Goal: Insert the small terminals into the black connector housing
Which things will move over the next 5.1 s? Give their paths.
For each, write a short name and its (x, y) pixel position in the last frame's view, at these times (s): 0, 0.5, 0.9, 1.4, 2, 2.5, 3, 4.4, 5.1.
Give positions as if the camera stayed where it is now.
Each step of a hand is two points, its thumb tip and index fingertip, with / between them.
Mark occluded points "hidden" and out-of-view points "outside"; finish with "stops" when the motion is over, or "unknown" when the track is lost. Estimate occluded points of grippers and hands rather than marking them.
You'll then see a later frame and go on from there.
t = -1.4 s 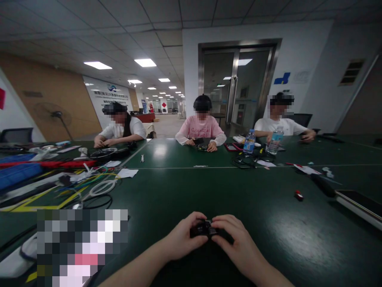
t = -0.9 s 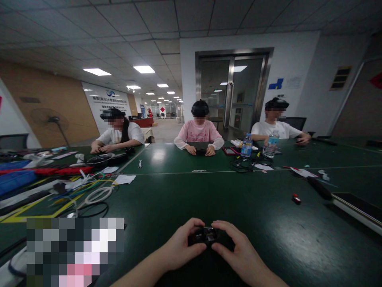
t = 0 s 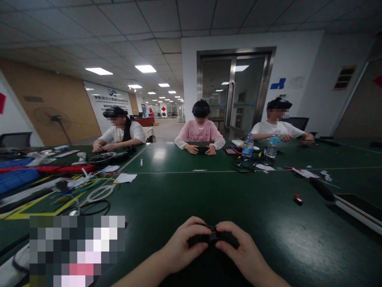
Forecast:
left hand: (205, 246)/(212, 234) (204, 246)/(211, 238) (203, 247)/(208, 222) (204, 251)/(210, 227) (206, 254)/(210, 229) (205, 251)/(209, 229) (207, 254)/(208, 231) stops
right hand: (217, 242)/(214, 233) (217, 242)/(214, 232) (217, 244)/(213, 236) (217, 246)/(212, 237) (216, 249)/(212, 241) (217, 246)/(212, 233) (215, 248)/(209, 238) stops

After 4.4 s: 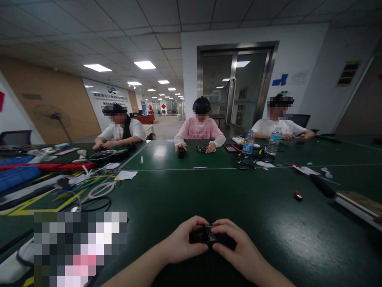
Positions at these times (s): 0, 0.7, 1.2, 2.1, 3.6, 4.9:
small terminal piece: (211, 235) (212, 235) (212, 236) (227, 220) (236, 214) (211, 233)
right hand: (216, 245)/(210, 234) (216, 245)/(211, 235) (216, 246)/(211, 237) (227, 225)/(225, 217) (234, 219)/(235, 207) (216, 244)/(210, 236)

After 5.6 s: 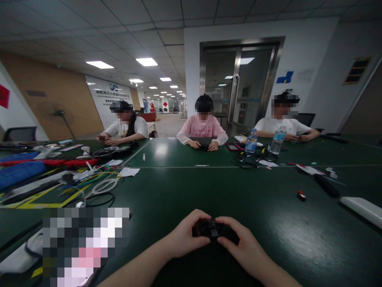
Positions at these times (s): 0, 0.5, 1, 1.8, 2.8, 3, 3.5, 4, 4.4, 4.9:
right hand: (221, 239)/(214, 222) (221, 238)/(214, 221) (221, 236)/(214, 222) (220, 237)/(214, 223) (219, 240)/(214, 231) stops

